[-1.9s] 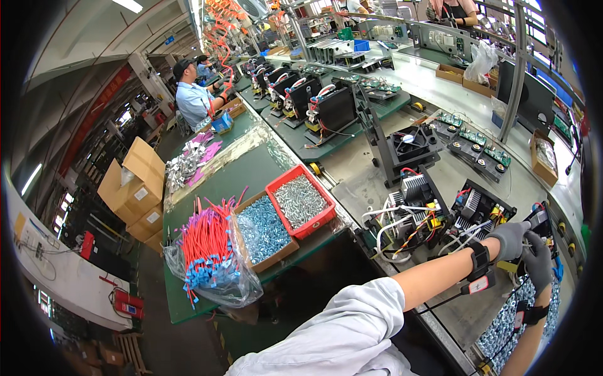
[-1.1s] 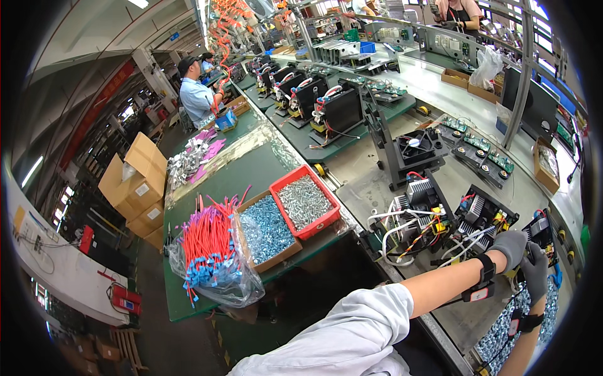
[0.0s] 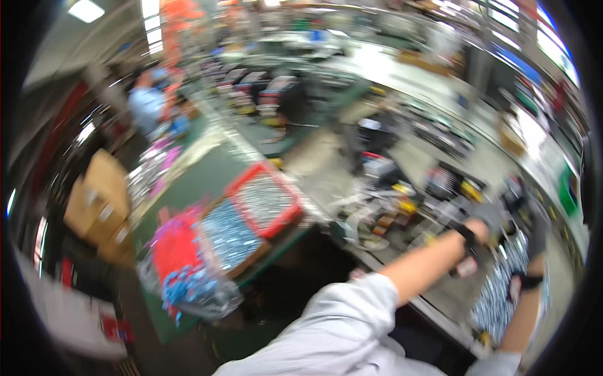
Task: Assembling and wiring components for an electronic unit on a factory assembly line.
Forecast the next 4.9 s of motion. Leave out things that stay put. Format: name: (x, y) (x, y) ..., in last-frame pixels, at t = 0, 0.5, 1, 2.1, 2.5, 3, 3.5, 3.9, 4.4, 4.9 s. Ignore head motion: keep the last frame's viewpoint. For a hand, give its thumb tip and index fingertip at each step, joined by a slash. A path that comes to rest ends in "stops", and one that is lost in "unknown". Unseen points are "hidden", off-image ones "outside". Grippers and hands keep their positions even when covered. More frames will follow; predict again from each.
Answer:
left hand: (495, 227)/(496, 219) (485, 208)/(487, 204) (475, 217)/(486, 200) (491, 205)/(497, 194) (496, 218)/(501, 208) (508, 211)/(508, 203) (510, 210)/(502, 204) (502, 221)/(498, 201) (497, 218)/(494, 204) (497, 219)/(499, 201)
right hand: (534, 206)/(529, 198) (516, 214)/(513, 215) (511, 216)/(506, 215) (516, 218)/(513, 214) (517, 218)/(513, 217) (531, 210)/(525, 209) (524, 224)/(521, 223) (518, 229)/(516, 226) (513, 219)/(511, 218) (515, 219)/(512, 218)

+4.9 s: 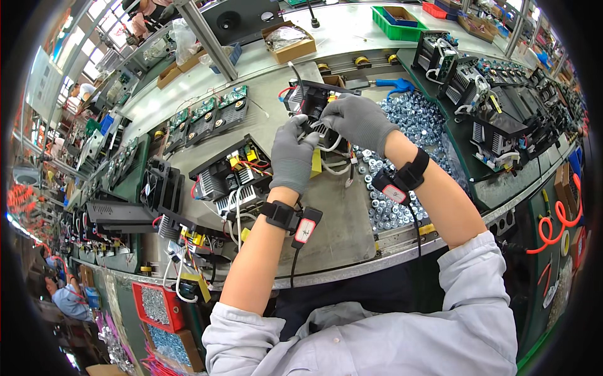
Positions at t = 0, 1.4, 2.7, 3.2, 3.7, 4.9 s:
black heatsink assembly with wires: (316, 106) (317, 105) (327, 93) stops
left hand: (316, 135)/(304, 118) (316, 136)/(309, 120) (324, 113)/(323, 115) (329, 110)/(325, 108) (337, 119)/(331, 115) (326, 113)/(322, 102)
right hand: (329, 120)/(328, 119) (327, 121)/(327, 121) (345, 108)/(346, 107) (340, 102)/(340, 104) (350, 100)/(343, 99) (354, 101)/(346, 99)

